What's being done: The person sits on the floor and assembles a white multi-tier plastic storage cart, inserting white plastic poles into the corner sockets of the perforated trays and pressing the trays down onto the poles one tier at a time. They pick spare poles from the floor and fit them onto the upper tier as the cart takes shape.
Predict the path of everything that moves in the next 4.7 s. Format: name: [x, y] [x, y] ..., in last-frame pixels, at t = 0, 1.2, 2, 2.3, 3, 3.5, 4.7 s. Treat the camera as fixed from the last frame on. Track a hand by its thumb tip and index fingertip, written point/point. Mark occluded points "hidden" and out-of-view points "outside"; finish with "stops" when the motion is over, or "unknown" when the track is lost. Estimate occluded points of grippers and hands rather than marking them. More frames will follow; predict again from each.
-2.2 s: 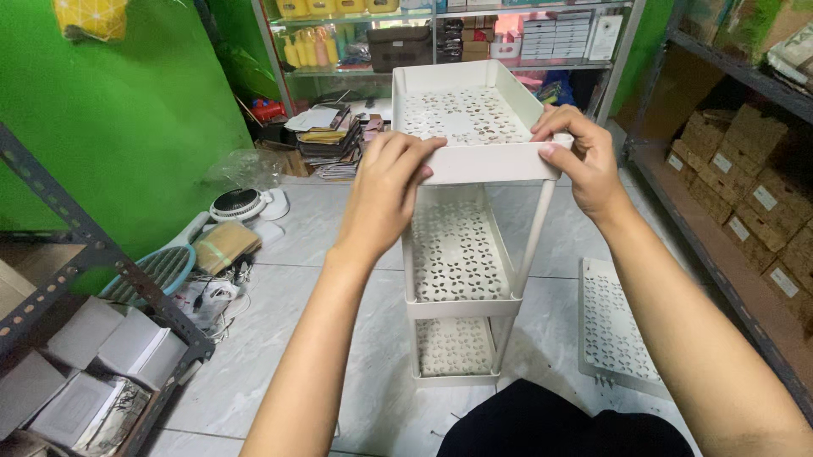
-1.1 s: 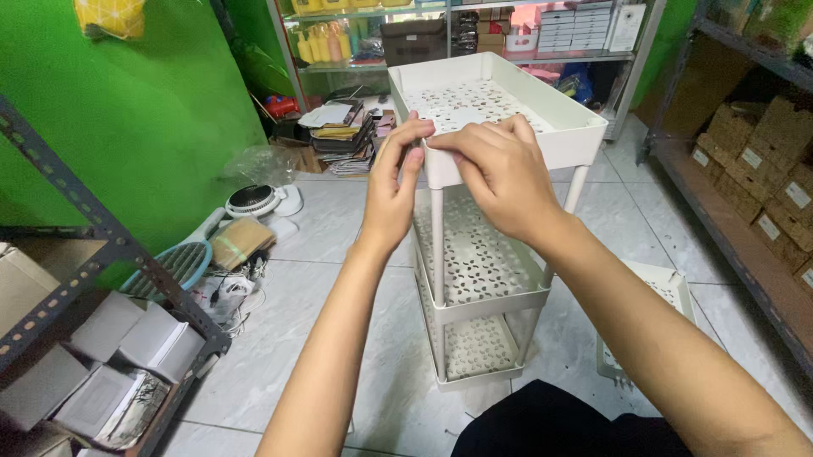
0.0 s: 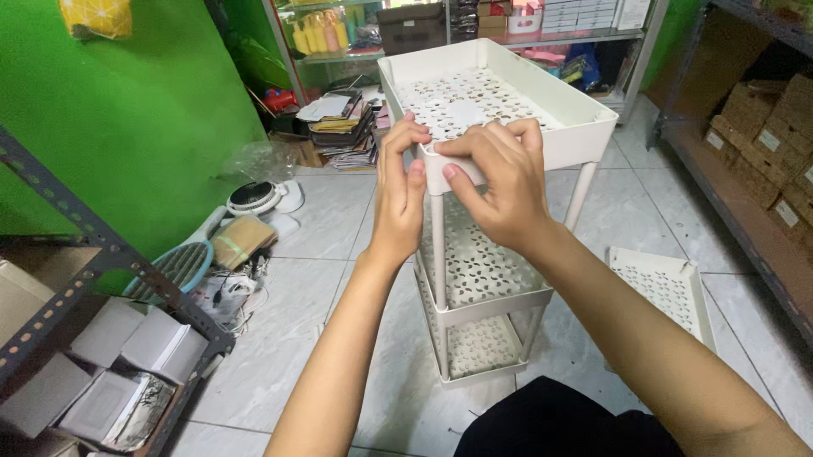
white multi-tier plastic storage cart: [480, 248] [466, 241] stops
white plastic pole: hidden [326, 356] [326, 356] [326, 356] [326, 356] [319, 352] [316, 299]
left hand: [418, 160]/[425, 135] [497, 156]/[494, 118] [476, 195]/[467, 137] [389, 266]/[371, 231] [336, 371]/[322, 345] [351, 382]/[336, 362] [372, 327]/[360, 324]
right hand: [447, 169]/[444, 155] [524, 146]/[521, 138] [524, 157]/[516, 140] [420, 265]/[408, 257] [363, 371]/[363, 347] [350, 378]/[353, 357] [354, 299]/[352, 279]

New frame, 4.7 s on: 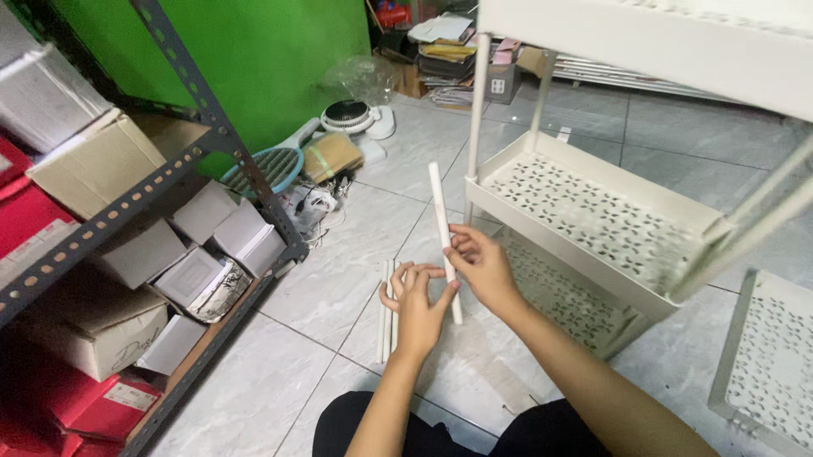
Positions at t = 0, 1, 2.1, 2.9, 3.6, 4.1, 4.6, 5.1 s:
white multi-tier plastic storage cart: [597, 216] [597, 216] [595, 223] [589, 223] [589, 227] [587, 226] [583, 225] [576, 222]
white plastic pole: [445, 244] outside hidden hidden hidden outside outside outside
left hand: [459, 285]/[445, 279] outside outside outside outside outside outside outside
right hand: [445, 251]/[447, 230] outside outside outside outside outside outside outside

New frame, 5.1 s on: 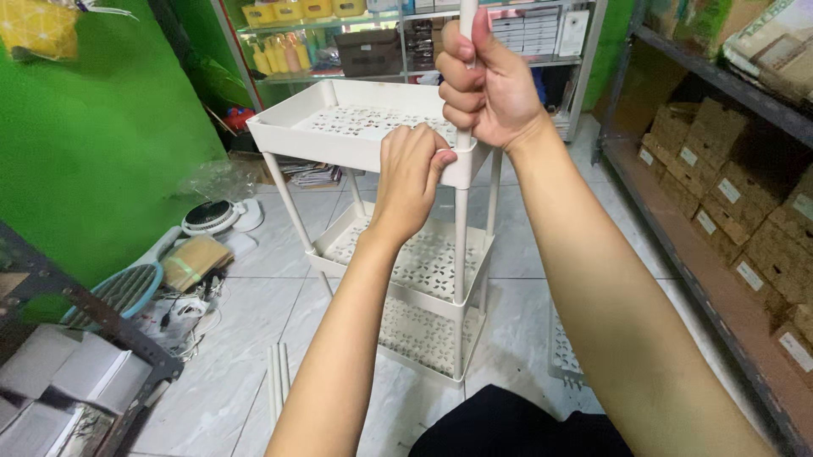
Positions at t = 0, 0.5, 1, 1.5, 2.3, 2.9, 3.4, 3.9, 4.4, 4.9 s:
left hand: [458, 153]/[443, 156] [457, 151]/[442, 152] [417, 156]/[397, 142] [459, 142]/[437, 134] [343, 157]/[349, 139] [359, 162]/[343, 164] [324, 181]/[325, 163] [397, 187]/[385, 162] [406, 204]/[371, 150] [273, 277]/[256, 250]
right hand: [486, 9]/[474, 60] [488, 11]/[461, 54] [440, 134]/[480, 69] [470, 145]/[487, 92] [426, 159]/[442, 130] [392, 164]/[397, 148] [405, 162]/[411, 146] [409, 162]/[406, 162] [432, 150]/[426, 118] [304, 255]/[286, 225]

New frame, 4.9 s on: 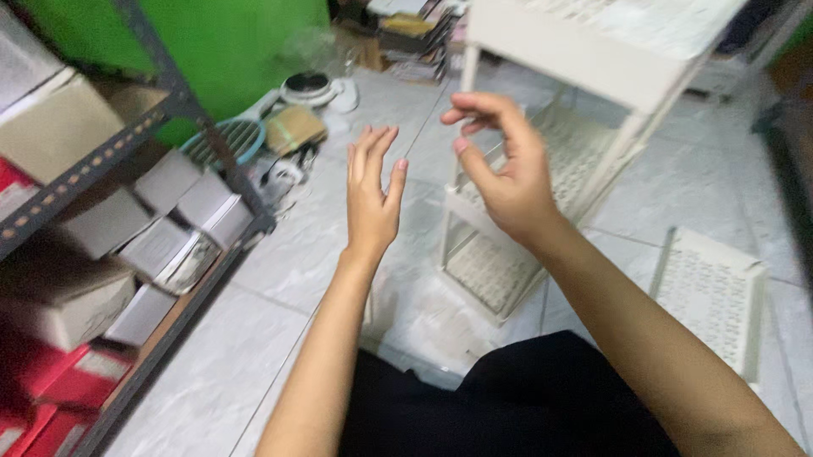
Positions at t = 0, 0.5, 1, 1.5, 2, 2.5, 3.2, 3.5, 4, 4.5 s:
white multi-tier plastic storage cart: [553, 171] [553, 171] [553, 171] [553, 171] [553, 171] [553, 171] [553, 171] [548, 182] [553, 185] [552, 189]
white plastic pole: [371, 270] [371, 270] [359, 253] [357, 253] [385, 213] [482, 86] outside outside outside outside
left hand: [404, 163]/[394, 129] [367, 276]/[357, 248] [372, 282]/[362, 265] [380, 282]/[365, 259] [393, 242]/[381, 209] [461, 156]/[458, 95] [683, 95]/[689, 7] [685, 93]/[673, 41] [684, 96]/[644, 63] [673, 94]/[634, 66]
right hand: [464, 146]/[461, 103] [381, 268]/[386, 253] [374, 280]/[383, 275] [382, 272]/[386, 274] [400, 227]/[401, 224] [477, 153]/[468, 114] outside outside outside outside

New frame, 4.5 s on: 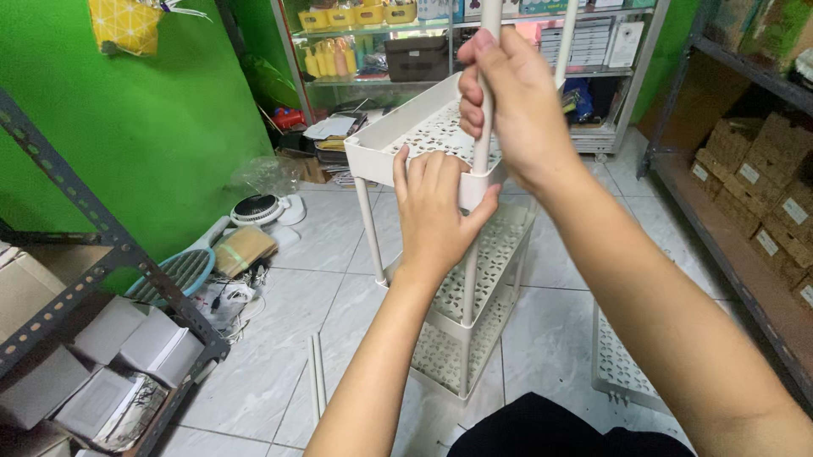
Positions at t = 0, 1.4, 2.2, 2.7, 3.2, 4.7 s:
white multi-tier plastic storage cart: [473, 260] [472, 265] [470, 264] [468, 261] [469, 262] [455, 260]
white plastic pole: [488, 70] [498, 69] [498, 68] [497, 64] [495, 64] [613, 70]
left hand: [497, 190]/[465, 176] [503, 196]/[469, 180] [505, 196]/[471, 178] [504, 196]/[469, 173] [491, 194]/[464, 169] [462, 182]/[443, 160]
right hand: [486, 37]/[473, 60] [521, 26]/[501, 71] [523, 12]/[489, 73] [526, 11]/[505, 82] [496, 58]/[478, 93] [491, 180]/[522, 128]

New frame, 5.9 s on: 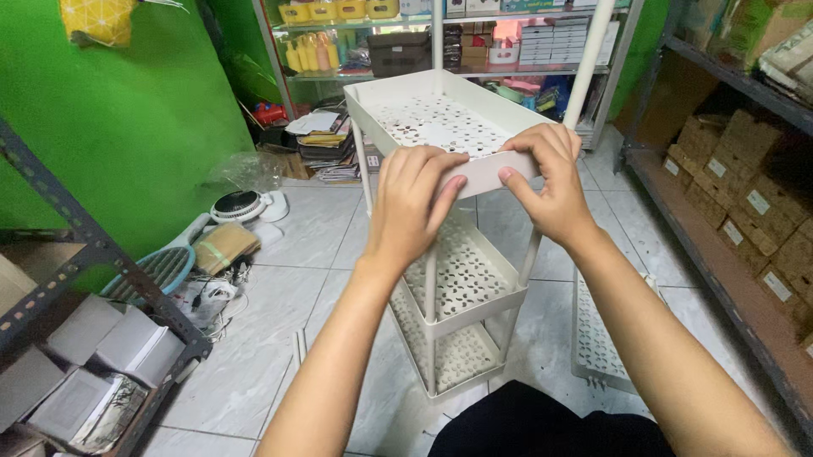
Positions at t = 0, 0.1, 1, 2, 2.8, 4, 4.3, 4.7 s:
white plastic pole: [302, 349] [302, 349] [302, 349] [302, 349] [302, 349] [328, 378] [334, 371] [323, 323]
left hand: [462, 184]/[459, 159] [453, 183]/[448, 150] [478, 195]/[455, 164] [297, 321]/[287, 298] [321, 387]/[304, 367] [325, 402]/[313, 376] [326, 404]/[311, 377] [318, 363]/[307, 343]
right hand: [501, 174]/[508, 156] [506, 174]/[514, 155] [494, 177]/[500, 165] [330, 306]/[325, 290] [321, 385]/[332, 373] [327, 394]/[339, 381] [333, 386]/[337, 386] [330, 344]/[328, 339]

